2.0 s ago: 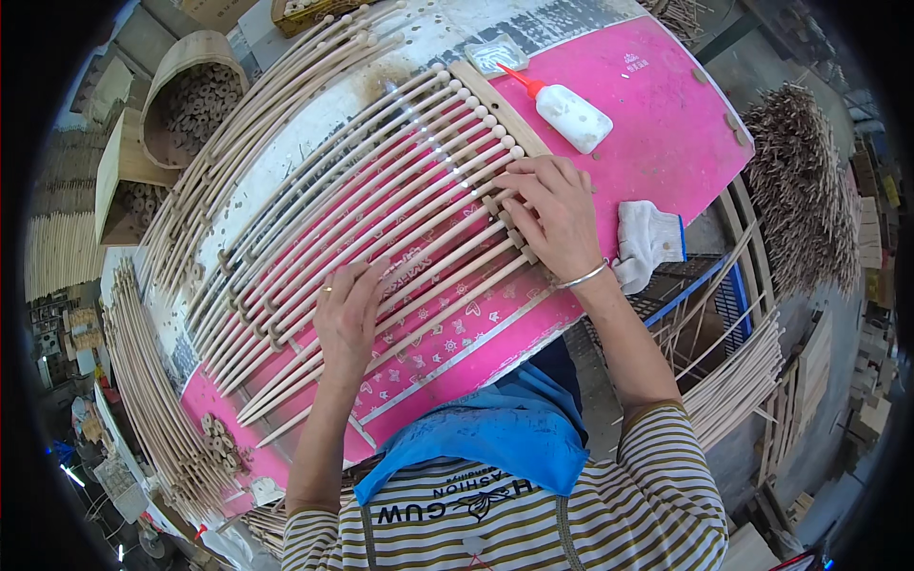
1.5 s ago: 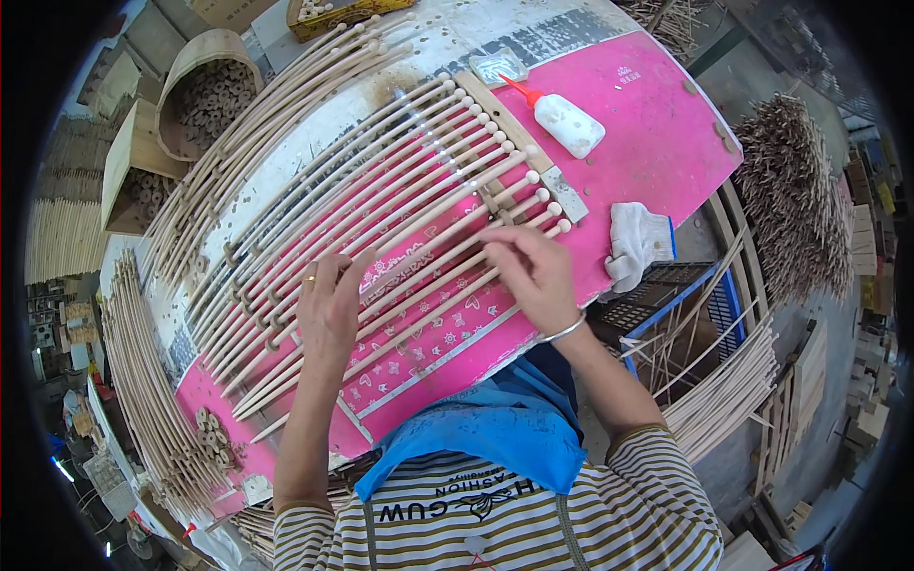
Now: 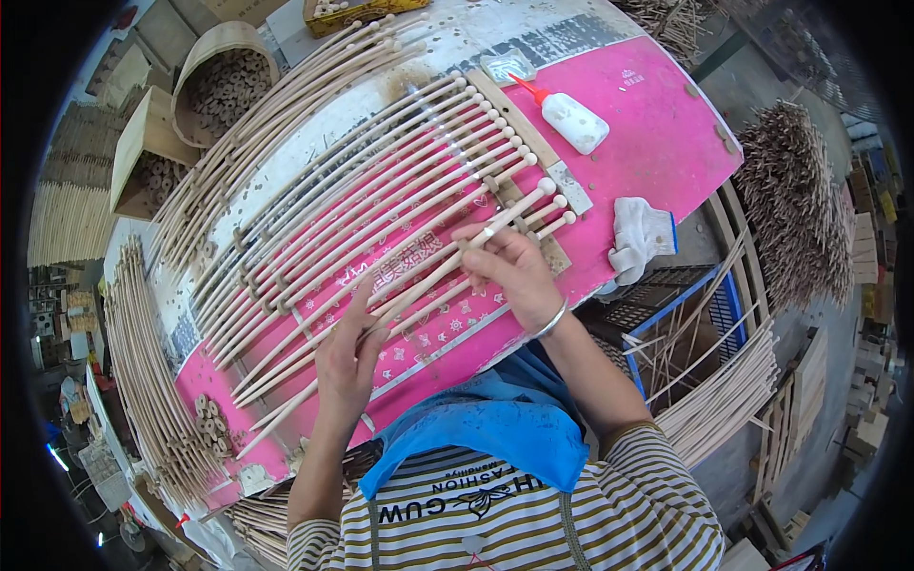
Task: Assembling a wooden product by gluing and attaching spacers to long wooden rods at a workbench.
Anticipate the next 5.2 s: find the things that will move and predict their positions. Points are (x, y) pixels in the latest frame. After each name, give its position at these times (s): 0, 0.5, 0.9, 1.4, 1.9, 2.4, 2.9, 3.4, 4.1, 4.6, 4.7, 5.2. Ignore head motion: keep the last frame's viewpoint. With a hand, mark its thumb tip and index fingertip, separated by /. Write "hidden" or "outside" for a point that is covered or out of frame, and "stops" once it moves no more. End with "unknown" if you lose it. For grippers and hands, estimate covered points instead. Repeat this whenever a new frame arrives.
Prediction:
ball-tipped wooden rod with spacer: (398, 304) (396, 303) (400, 301) (402, 267) (384, 271) stops
ball-tipped wooden rod with spacer: (363, 234) (363, 234) (363, 234) (363, 234) (363, 234) (359, 242) (412, 269) (392, 294) (391, 299) (410, 323) (414, 335) (431, 329)
left hand: (379, 333)/(367, 279) (378, 329)/(383, 304) (385, 323)/(391, 301) (395, 275)/(402, 252) (384, 269)/(391, 243) (337, 267)/(351, 245) (307, 349)/(295, 310) (368, 330)/(359, 317) (366, 333)/(365, 314) (391, 347)/(392, 325) (401, 353)/(403, 330) (430, 342)/(436, 321)
right hand: (465, 256)/(454, 237) (491, 245)/(478, 225) (505, 246)/(504, 241) (541, 223)/(542, 220) (542, 237)/(539, 230) (514, 252)/(509, 243) (482, 215)/(465, 230) (419, 257)/(411, 270) (466, 244)/(459, 234) (510, 270)/(505, 262) (519, 277)/(511, 272) (537, 269)/(556, 270)

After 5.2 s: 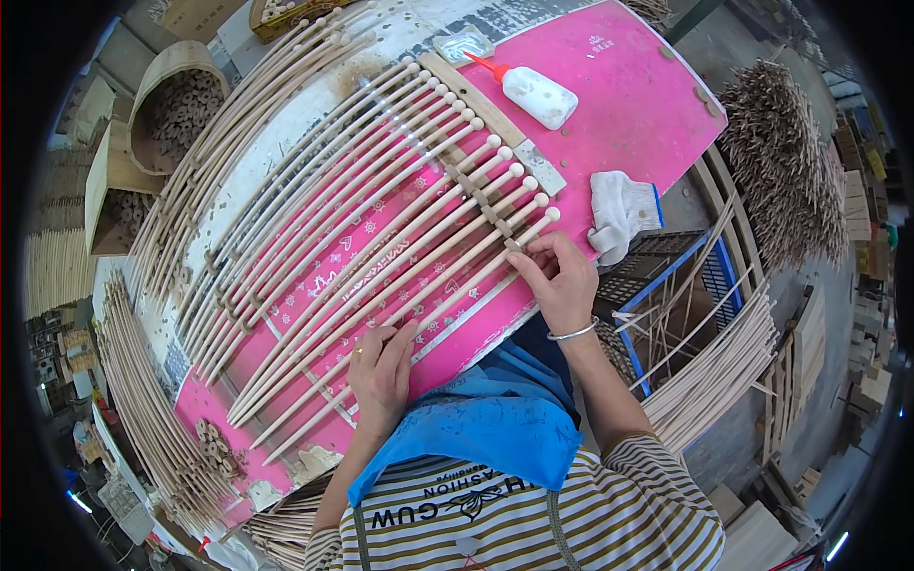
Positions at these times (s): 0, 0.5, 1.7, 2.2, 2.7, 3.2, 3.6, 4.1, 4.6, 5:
ball-tipped wooden rod with spacer: (328, 231) (328, 231) (328, 231) (341, 262) (393, 255) (377, 286) (366, 301) (363, 303) (354, 299) (332, 257)
left hand: (409, 344)/(411, 323) (409, 344)/(415, 322) (297, 281)/(292, 262) (289, 313)/(291, 295) (280, 380)/(263, 348) (349, 324)/(319, 268) (336, 346)/(319, 298) (338, 343)/(338, 317) (333, 332)/(335, 309) (327, 270)/(332, 246)
right hand: (512, 257)/(532, 255) (517, 254)/(532, 254) (548, 252)/(548, 247) (429, 246)/(419, 214) (463, 182)/(436, 204) (370, 289)/(356, 257) (428, 237)/(419, 217) (442, 236)/(435, 209) (450, 223)/(453, 224) (484, 187)/(482, 194)

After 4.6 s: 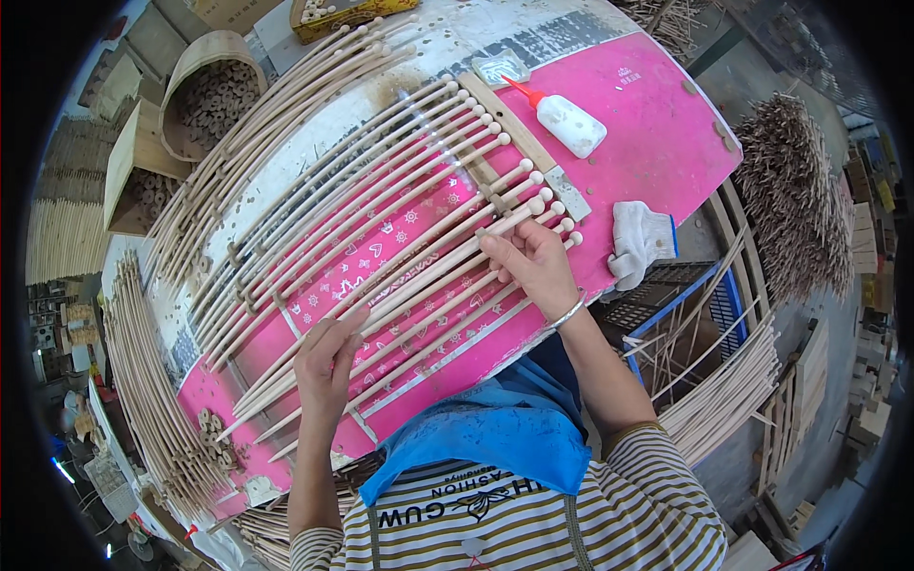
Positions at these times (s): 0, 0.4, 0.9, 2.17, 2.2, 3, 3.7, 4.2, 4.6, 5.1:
ball-tipped wooden rod with spacer: (378, 305) (359, 262) stops
ball-tipped wooden rod with spacer: (347, 230) (347, 230) (347, 230) (381, 283) (380, 287) (367, 306) (367, 301) (352, 247) stops
left hand: (357, 336)/(361, 313) (355, 275)/(363, 252) (372, 264)/(375, 244) (324, 357)/(315, 342) (332, 352)/(322, 338) (351, 338)/(348, 318) (357, 324)/(355, 302) (366, 242)/(365, 225) (380, 237)/(378, 219) (343, 241)/(350, 215)
right hand: (481, 240)/(483, 242) (516, 209)/(513, 215) (523, 216)/(516, 216) (443, 229)/(423, 247) (427, 241)/(410, 259) (439, 242)/(431, 226) (457, 241)/(460, 242) (509, 209)/(510, 213) (504, 216)/(502, 215) (503, 236)/(498, 235)

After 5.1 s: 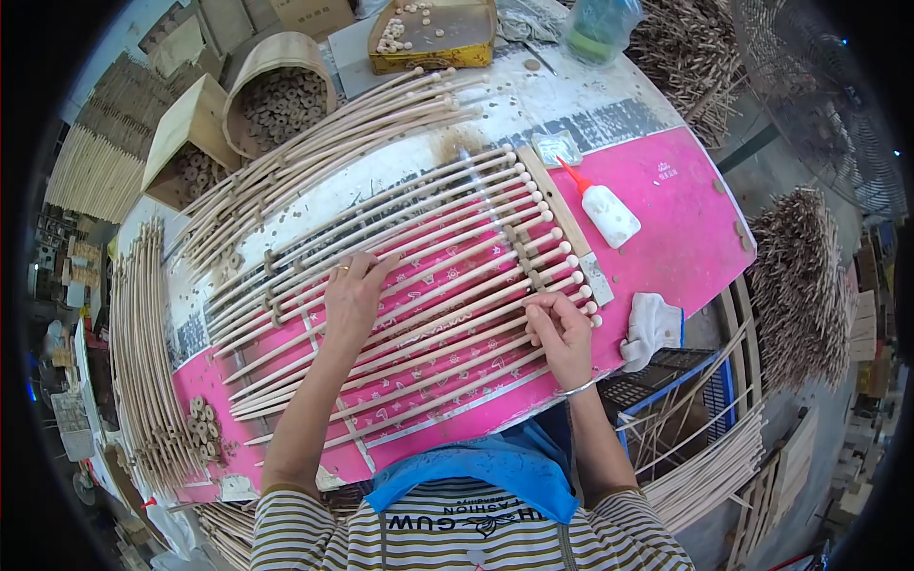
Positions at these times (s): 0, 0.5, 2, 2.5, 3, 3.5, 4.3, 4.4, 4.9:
ball-tipped wooden rod with spacer: (373, 263) (397, 311) (391, 339) (391, 341) (392, 326) (393, 295) (384, 287) stops
ball-tipped wooden rod with spacer: (367, 250) (367, 250) (367, 250) (367, 250) (367, 250) (367, 250) (367, 250) (362, 253) (420, 315)
left hand: (378, 279)/(391, 256) (385, 339)/(411, 308) (369, 378)/(371, 337) (367, 374)/(376, 346) (373, 350)/(384, 327) (392, 299)/(403, 278) (351, 274)/(365, 252) (344, 277)/(358, 255) (309, 371)/(301, 333)
right hand: (531, 307)/(526, 304) (468, 284)/(446, 284) (483, 297)/(474, 282) (500, 295)/(491, 280) (510, 281)/(514, 287) (537, 275)/(533, 279) (520, 294)/(514, 293) (514, 297)/(508, 295) (517, 271)/(491, 282)

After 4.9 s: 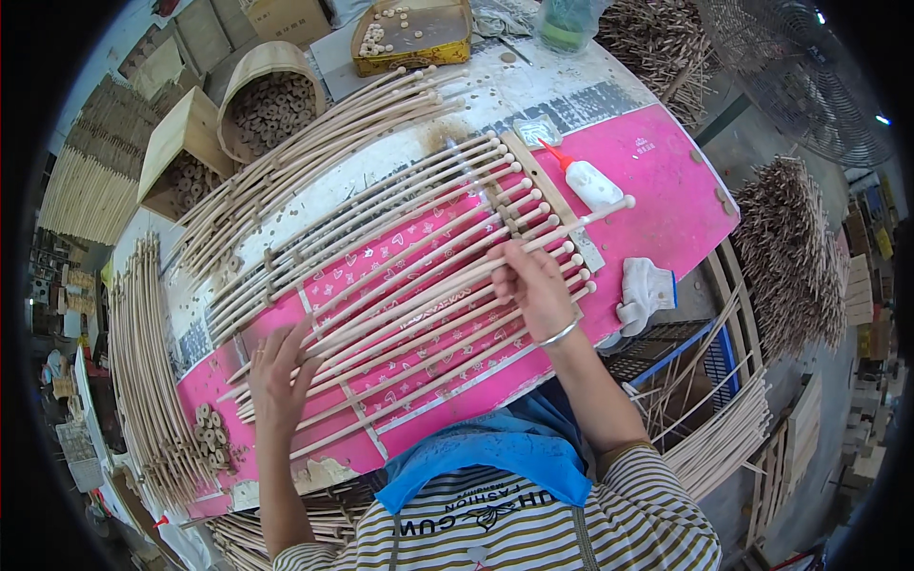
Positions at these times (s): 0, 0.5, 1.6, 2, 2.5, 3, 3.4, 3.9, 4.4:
ball-tipped wooden rod with spacer: (421, 298) (408, 319) (401, 330) (406, 329) (407, 292) (407, 295) (394, 293) stops
ball-tipped wooden rod with spacer: (358, 231) (358, 231) (358, 231) (358, 231) (358, 231) (358, 231) (358, 231) (359, 236) (395, 296)
left hand: (316, 358)/(308, 320) (409, 336)/(390, 276) (385, 357)/(390, 332) (396, 349)/(404, 329) (403, 298)/(413, 279) (406, 299)/(415, 278) (395, 290)/(402, 266) (344, 256)/(351, 238) (345, 338)/(351, 307)
right hand: (513, 243)/(489, 257) (426, 301)/(408, 313) (508, 275)/(504, 274) (518, 280)/(522, 284) (546, 268)/(543, 272) (537, 272)/(531, 275) (539, 273)/(532, 273) (533, 279)/(525, 278) (462, 251)/(445, 261)

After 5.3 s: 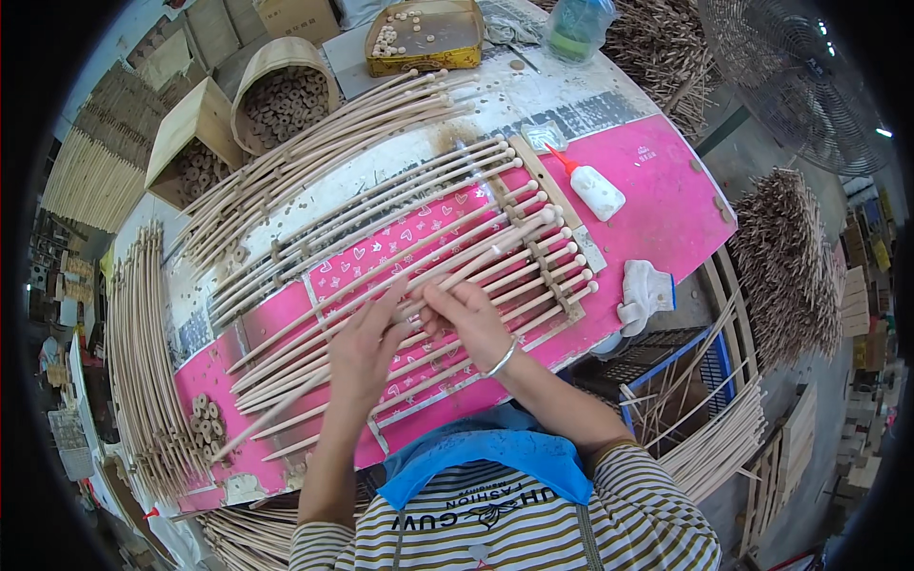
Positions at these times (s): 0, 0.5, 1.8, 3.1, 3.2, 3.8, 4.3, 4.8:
ball-tipped wooden rod with spacer: (393, 315) (409, 323) (399, 291) (382, 230) (381, 231) (380, 232) stops
ball-tipped wooden rod with spacer: (358, 223) (358, 223) (358, 223) (358, 223) (358, 223) (358, 223) (358, 223) (378, 252)
left hand: (403, 326)/(400, 281) (404, 337)/(395, 283) (390, 300)/(398, 282) (405, 235)/(414, 222) (405, 234)/(414, 221) (405, 238)/(413, 225) (358, 241)/(365, 223) (354, 269)/(369, 248)
right hand: (431, 286)/(413, 299) (473, 280)/(460, 272) (515, 247)/(516, 259) (518, 185)/(512, 173) (504, 185)/(497, 175) (499, 192)/(495, 185) (532, 190)/(529, 183) (466, 225)/(452, 217)

